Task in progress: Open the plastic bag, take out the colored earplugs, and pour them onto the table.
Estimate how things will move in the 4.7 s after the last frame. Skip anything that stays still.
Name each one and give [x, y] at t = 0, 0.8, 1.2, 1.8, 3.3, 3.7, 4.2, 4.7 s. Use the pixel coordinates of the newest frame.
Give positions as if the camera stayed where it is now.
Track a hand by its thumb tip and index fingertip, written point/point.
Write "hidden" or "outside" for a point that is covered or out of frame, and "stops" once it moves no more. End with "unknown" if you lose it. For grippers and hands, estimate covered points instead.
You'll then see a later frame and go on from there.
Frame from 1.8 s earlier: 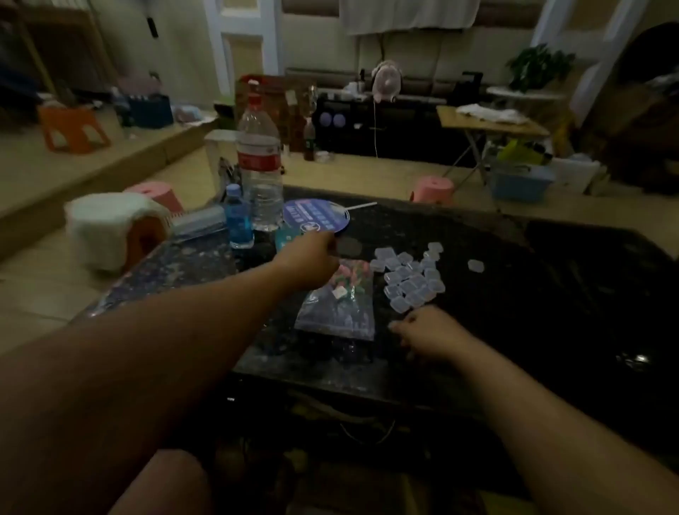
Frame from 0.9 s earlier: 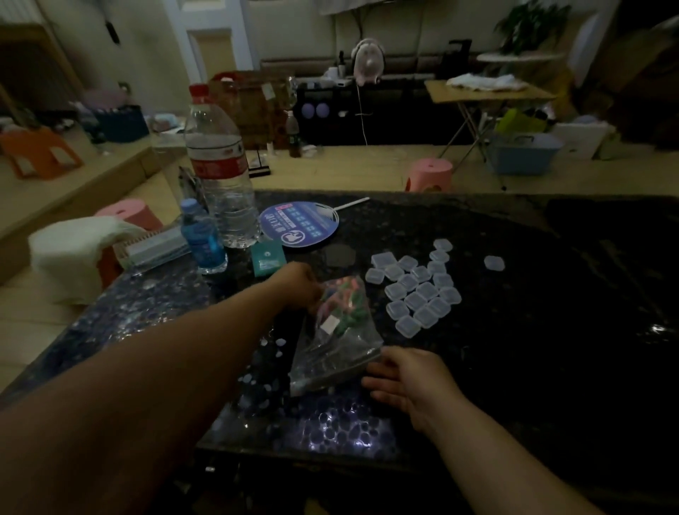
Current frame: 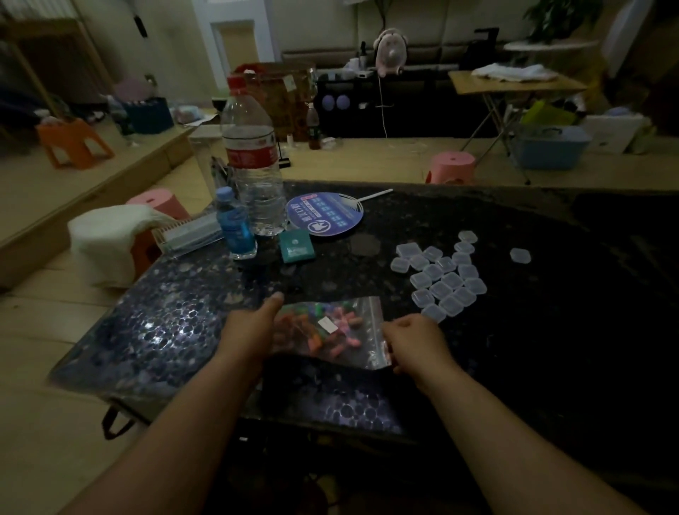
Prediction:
clear plastic zip bag: [329, 332] [331, 319] [327, 317] [330, 317] [342, 328] [348, 316] [351, 312] [358, 313]
bunch of colored earplugs: [320, 329] [331, 311] [329, 309] [332, 305] [339, 329] [345, 315] [339, 318] [346, 323]
left hand: [282, 300]/[282, 313] [393, 328]/[378, 332] [369, 328]/[367, 343] [372, 323]/[370, 330] [300, 285]/[295, 304] [315, 281]/[316, 280] [317, 273]/[315, 267] [319, 299]/[318, 304]
right hand: [381, 331]/[382, 345] [387, 346]/[377, 347] [379, 332]/[368, 341] [380, 322]/[374, 336] [377, 326]/[373, 340] [371, 326]/[365, 307] [387, 324]/[368, 303] [362, 325]/[342, 318]

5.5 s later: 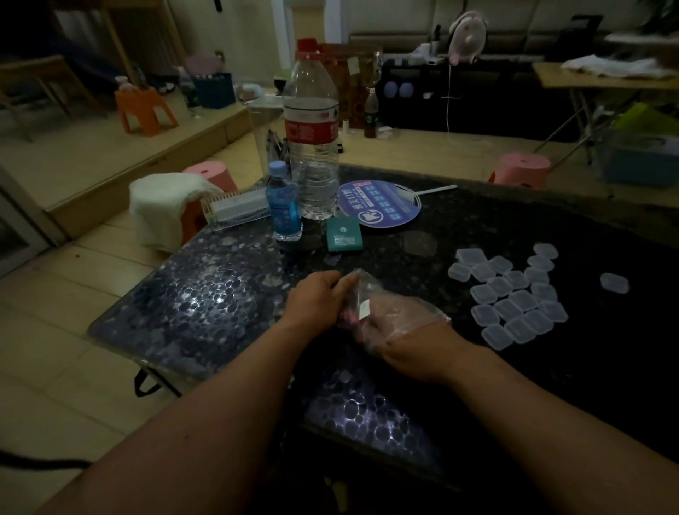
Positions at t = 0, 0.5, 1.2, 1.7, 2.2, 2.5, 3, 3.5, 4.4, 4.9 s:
clear plastic zip bag: [384, 313] [376, 316] [375, 312] [380, 311] [382, 312] [384, 311] [382, 312] [380, 311] [372, 313] [363, 306]
bunch of colored earplugs: [352, 317] hidden hidden hidden hidden hidden hidden [408, 344] [398, 324] [393, 323]
left hand: [357, 273]/[339, 302] [351, 275]/[342, 297] [340, 270]/[332, 290] [332, 269]/[322, 292] [348, 275]/[338, 254] [368, 294]/[378, 281] [373, 309]/[380, 299] [361, 297]/[360, 303] [369, 308]/[363, 302] [373, 291]/[358, 301]
right hand: [351, 325]/[359, 323] [342, 321]/[345, 325] [336, 314]/[330, 307] [348, 324]/[335, 306] [368, 336]/[361, 321] [377, 342]/[360, 317] [383, 341]/[384, 341] [389, 337]/[409, 345] [394, 324]/[398, 328] [385, 330]/[388, 321]

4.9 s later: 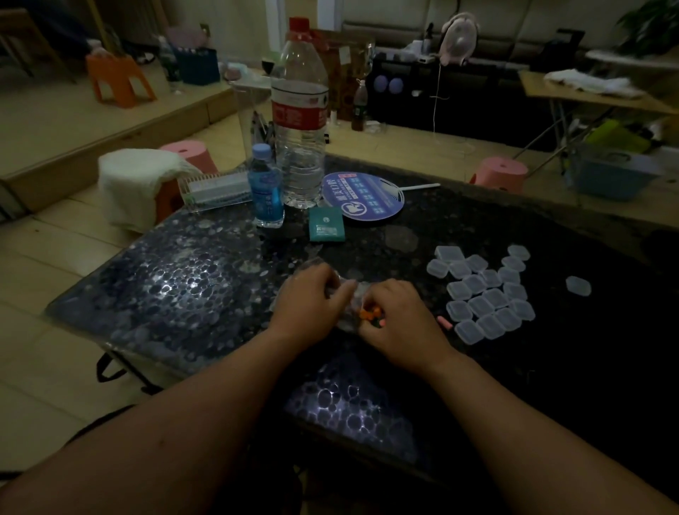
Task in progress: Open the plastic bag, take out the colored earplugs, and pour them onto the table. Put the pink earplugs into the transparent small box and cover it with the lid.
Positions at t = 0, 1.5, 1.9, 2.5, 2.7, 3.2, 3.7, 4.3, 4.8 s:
clear plastic zip bag: [342, 297] [330, 293] [330, 295] [315, 295] [302, 283] stops
bunch of colored earplugs: [370, 315] [385, 325] [399, 315] [400, 313] [404, 317] [432, 333] [438, 339] [425, 315] [425, 317]
left hand: [353, 283]/[337, 293] [354, 294]/[346, 303] [353, 292]/[342, 300] [386, 323]/[381, 293] [410, 359]/[407, 311] [443, 371]/[436, 325] [447, 380]/[437, 333] [428, 354]/[424, 329] [411, 318]/[409, 305]
right hand: [362, 322]/[366, 314] [368, 323]/[374, 319] [390, 320]/[397, 312] [397, 317]/[405, 293] [423, 313]/[419, 292] [476, 342]/[472, 332] [489, 369]/[490, 359] [464, 321]/[462, 318] [452, 285]/[450, 282]

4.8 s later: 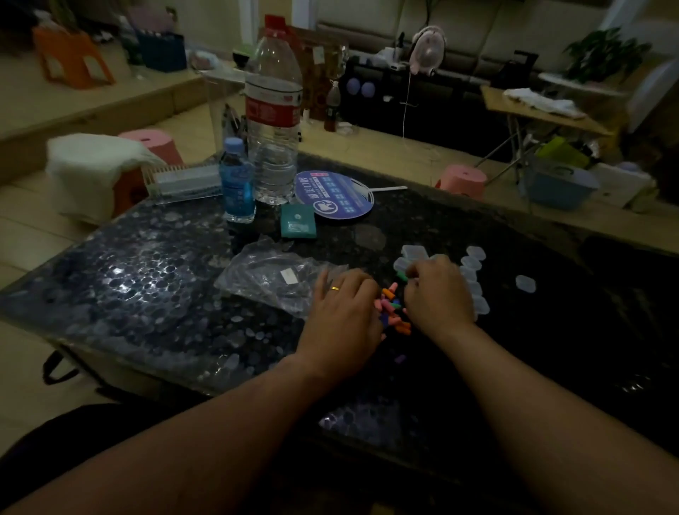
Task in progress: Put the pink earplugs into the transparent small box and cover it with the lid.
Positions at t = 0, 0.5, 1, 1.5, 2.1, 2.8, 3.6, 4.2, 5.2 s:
small transparent lidded box: [432, 324] [432, 324] [432, 324] [432, 324] [432, 321] [466, 345] [465, 313] [480, 351] [444, 360]
green foam earplug: [402, 275] [404, 280] [405, 285] stops
left hand: [377, 311]/[376, 299] [336, 274]/[337, 266] [324, 252]/[332, 247] [355, 250]/[366, 253] [389, 275]/[400, 278] [467, 340]/[468, 324] [464, 320]/[463, 307] [473, 356]/[477, 342] [426, 374]/[428, 357]
right hand: [416, 281]/[414, 278] [405, 276]/[407, 283] [433, 297]/[420, 300] [473, 333]/[464, 342] [424, 319]/[432, 316] [464, 339]/[455, 340] [460, 317]/[451, 323] [466, 340]/[456, 345] [446, 344]/[437, 340]

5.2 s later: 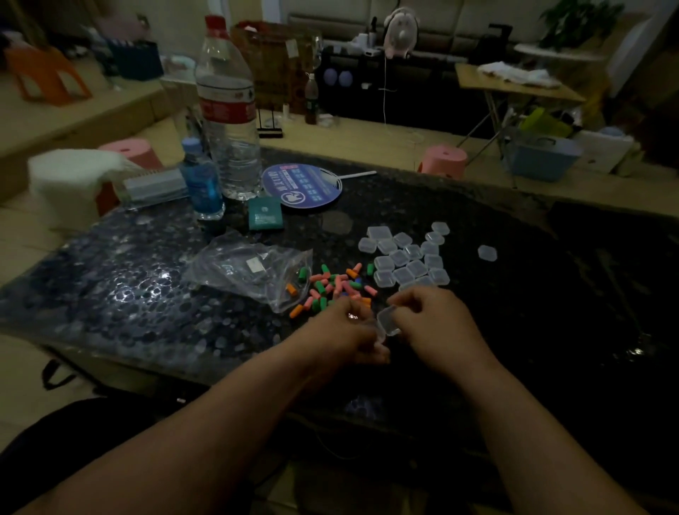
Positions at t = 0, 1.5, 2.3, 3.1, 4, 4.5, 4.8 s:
small transparent lidded box: [386, 324] [307, 306] [310, 306] [300, 296] [335, 307] stops
pink foam earplug: hidden [347, 291] [309, 307] [298, 297] [333, 306] stops
pink foam earplug: hidden hidden hidden hidden [346, 298] [334, 311] [335, 314]
left hand: [377, 340]/[379, 325] [309, 280]/[328, 287] [314, 285]/[335, 284] [295, 271]/[317, 278] [334, 281]/[355, 282] [334, 276]/[355, 284] [332, 268]/[361, 278]
right hand: [395, 311]/[386, 308] [345, 291]/[349, 290] [329, 290]/[328, 289] [331, 314]/[331, 311] [349, 300]/[347, 299] [340, 309]/[336, 306] [339, 305]/[351, 268]

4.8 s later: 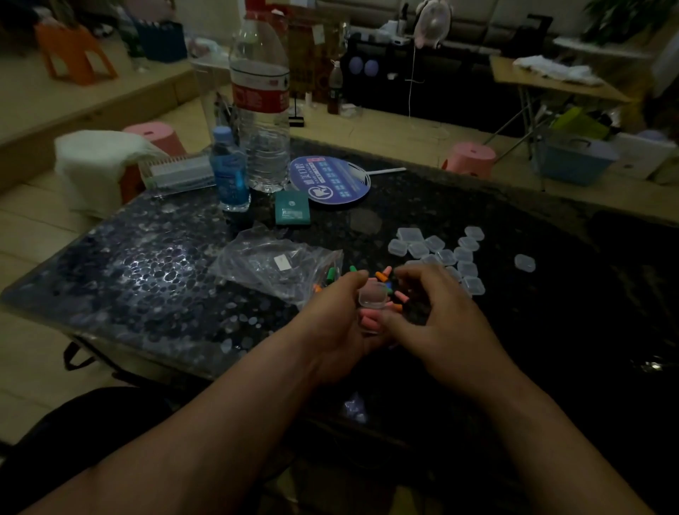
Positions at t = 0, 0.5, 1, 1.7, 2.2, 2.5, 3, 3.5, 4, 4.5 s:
small transparent lidded box: [371, 312] [378, 309] [384, 309] [498, 311] [482, 293] stops
small transparent lidded box: [525, 263] [525, 263] [525, 263] [525, 263] [525, 263] [525, 263] [513, 260] [525, 302] [496, 341] [460, 335]
pink foam earplug: [369, 313] [376, 308] [383, 302] [497, 308] [482, 290] [482, 290] [482, 290] [482, 290] hidden hidden
pink foam earplug: [369, 324] [376, 317] [384, 311] [498, 314] [482, 296] [482, 297] [482, 297] [482, 297] hidden hidden
left hand: [369, 275]/[398, 287] [377, 309]/[390, 293] [393, 311]/[394, 288] [395, 281]/[405, 284] [401, 280]/[405, 281] [401, 276]/[408, 277] [402, 279]/[405, 274] [430, 297]/[436, 297] [478, 323]/[495, 335] [458, 334]/[453, 326]
right hand: [377, 316]/[390, 277] [373, 321]/[377, 309] [381, 313]/[397, 311] [493, 309]/[508, 317] [477, 286]/[492, 288] [494, 285]/[503, 273] [515, 275]/[509, 248] [518, 305]/[514, 298] [476, 345]/[482, 316] [465, 335]/[459, 315]

